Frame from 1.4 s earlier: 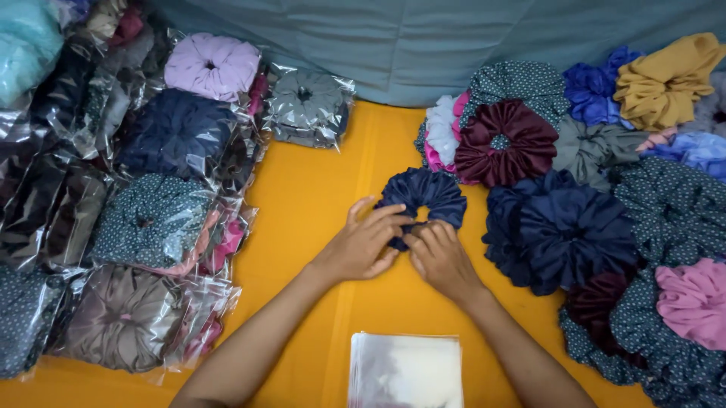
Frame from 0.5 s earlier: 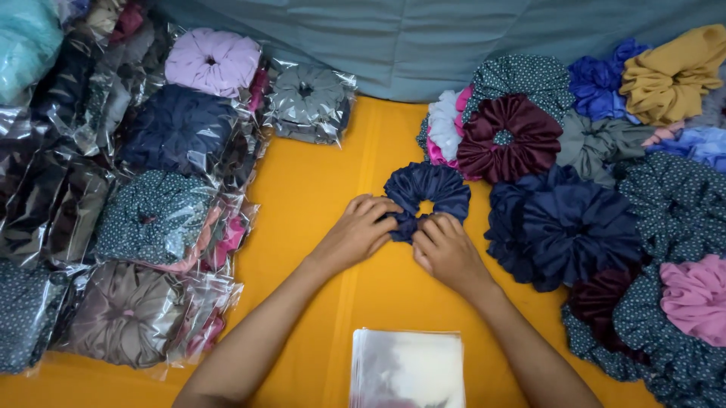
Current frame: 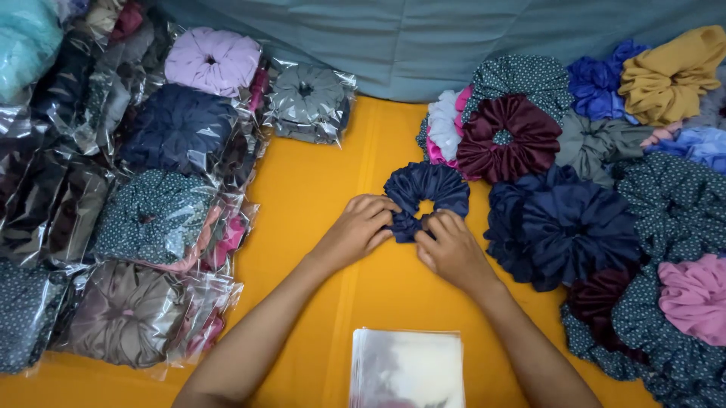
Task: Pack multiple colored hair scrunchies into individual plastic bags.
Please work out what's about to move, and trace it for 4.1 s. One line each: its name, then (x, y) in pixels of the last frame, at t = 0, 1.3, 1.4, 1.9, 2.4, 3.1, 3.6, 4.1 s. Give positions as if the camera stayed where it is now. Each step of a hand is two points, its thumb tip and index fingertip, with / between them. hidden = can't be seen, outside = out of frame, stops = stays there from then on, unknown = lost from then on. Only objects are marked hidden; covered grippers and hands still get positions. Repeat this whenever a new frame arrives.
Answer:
navy blue satin scrunchie: (427, 198) (429, 204) (430, 203) (420, 205) (408, 202) stops
left hand: (395, 233)/(386, 229) (380, 239)/(404, 219) (384, 237)/(400, 224) (401, 251)/(394, 246) (390, 244)/(397, 242) (378, 255)/(396, 239) (388, 247)/(399, 234) (383, 246)/(405, 238)
right hand: (416, 241)/(420, 238) (400, 257)/(404, 234) (404, 247)/(409, 237) (430, 240)/(419, 243) (420, 244)/(429, 239) (403, 258)/(407, 243) (399, 258)/(414, 236) (408, 250)/(411, 242)

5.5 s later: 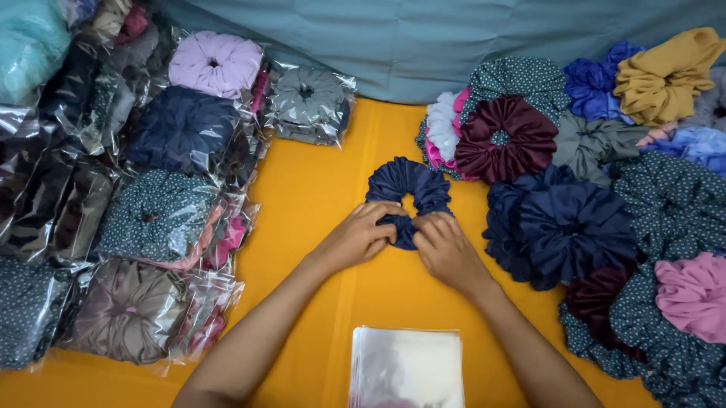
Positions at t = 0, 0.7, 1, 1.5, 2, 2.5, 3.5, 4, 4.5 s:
left hand: (387, 238)/(390, 242) (385, 238)/(406, 230) (387, 234)/(395, 226) (391, 241)/(396, 229) (393, 239)/(395, 229) (391, 236)/(398, 232) (390, 236)/(396, 229) (389, 237)/(402, 225) (390, 232)/(394, 228)
right hand: (419, 243)/(418, 241) (402, 251)/(409, 234) (418, 237)/(419, 235) (399, 243)/(402, 237) (397, 254)/(404, 241) (416, 241)/(415, 241) (410, 239)/(408, 233) (397, 248)/(401, 240) (419, 237)/(419, 238)

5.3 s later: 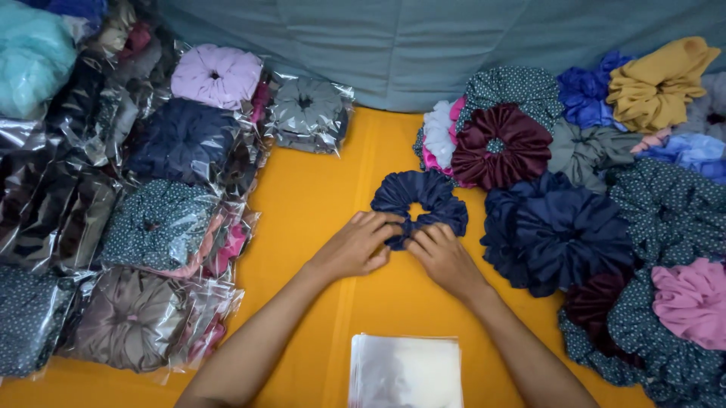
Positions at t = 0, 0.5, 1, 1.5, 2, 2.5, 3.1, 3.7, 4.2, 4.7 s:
right hand: (412, 248)/(409, 247) (405, 252)/(415, 248) (424, 248)/(425, 245) (413, 252)/(418, 253) (403, 255)/(414, 237) (414, 258)/(406, 250) (411, 256)/(415, 243) (423, 243)/(422, 246) (421, 246)/(419, 245) (411, 252)/(408, 246)

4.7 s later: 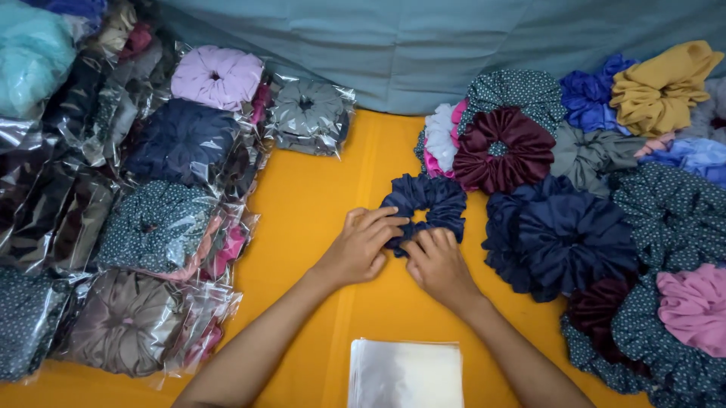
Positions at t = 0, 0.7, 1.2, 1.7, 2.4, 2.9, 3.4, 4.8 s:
navy blue satin scrunchie: (423, 210) (418, 216) (414, 211) (410, 209) (410, 212) (407, 214) (409, 230) (410, 229)
left hand: (379, 249)/(399, 238) (387, 257)/(395, 241) (386, 261)/(393, 246) (389, 258)/(396, 247) (404, 265)/(396, 247) (394, 250)/(392, 226) (392, 255)/(385, 206) (379, 342)/(385, 333)
right hand: (410, 255)/(407, 249) (408, 260)/(407, 256) (402, 266)/(406, 248) (422, 250)/(416, 245) (415, 258)/(412, 252) (413, 261)/(417, 254) (422, 247)/(413, 242) (434, 342)/(438, 344)

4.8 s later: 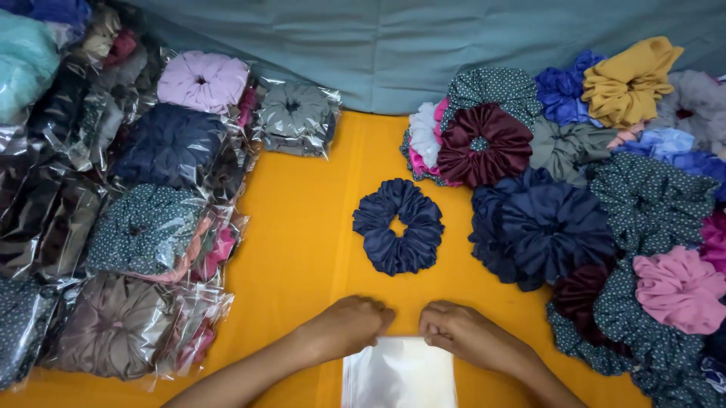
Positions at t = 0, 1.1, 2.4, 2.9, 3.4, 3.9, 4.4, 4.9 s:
navy blue satin scrunchie: (398, 227) (401, 234) (439, 273) (406, 268) (377, 289) (380, 284) (395, 266) (394, 271)
clear plastic bag: (398, 372) (379, 255) (374, 220) (373, 212) (373, 206) (376, 203) stops
left hand: (370, 340)/(376, 331) (358, 212)/(369, 202) (364, 249)/(371, 237) (372, 249)/(369, 239) (368, 239)/(368, 238) (368, 235)/(376, 234) (362, 234)/(387, 216) (369, 228)/(368, 226)
right hand: (424, 337)/(429, 339) (394, 230)/(369, 226) (453, 262)/(435, 239) (415, 252)/(401, 222) (381, 283)/(373, 254) (387, 271)/(382, 251) (402, 250)/(398, 227) (401, 256)/(392, 238)

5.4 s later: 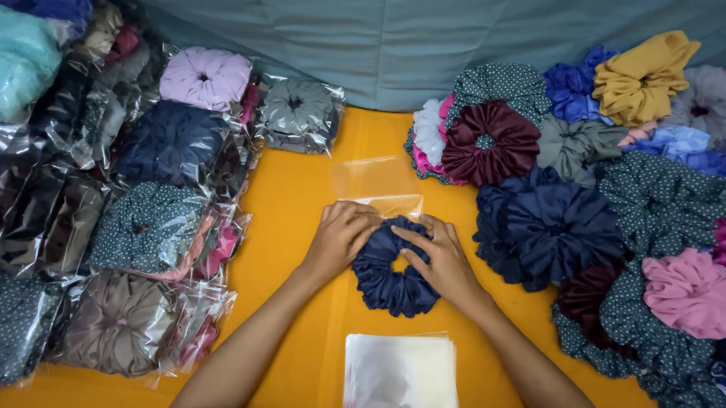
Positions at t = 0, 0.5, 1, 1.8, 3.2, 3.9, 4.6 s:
navy blue satin scrunchie: (397, 266) (401, 255) (404, 245) (401, 245) (400, 241) (401, 234) (397, 239)
clear plastic bag: (378, 194) (386, 195) (388, 191) (390, 192) (392, 191) (394, 185) (391, 193)
left hand: (378, 227)/(374, 228) (368, 225)/(361, 217) (383, 245)/(375, 213) (369, 229)/(361, 213) (370, 226)/(362, 217) (377, 227)/(362, 209) (377, 229)/(355, 218)
right hand: (401, 251)/(394, 231) (411, 236)/(425, 204) (415, 228)/(430, 197) (425, 232)/(432, 212) (427, 226)/(431, 217) (433, 228)/(437, 212) (426, 231)/(431, 223)

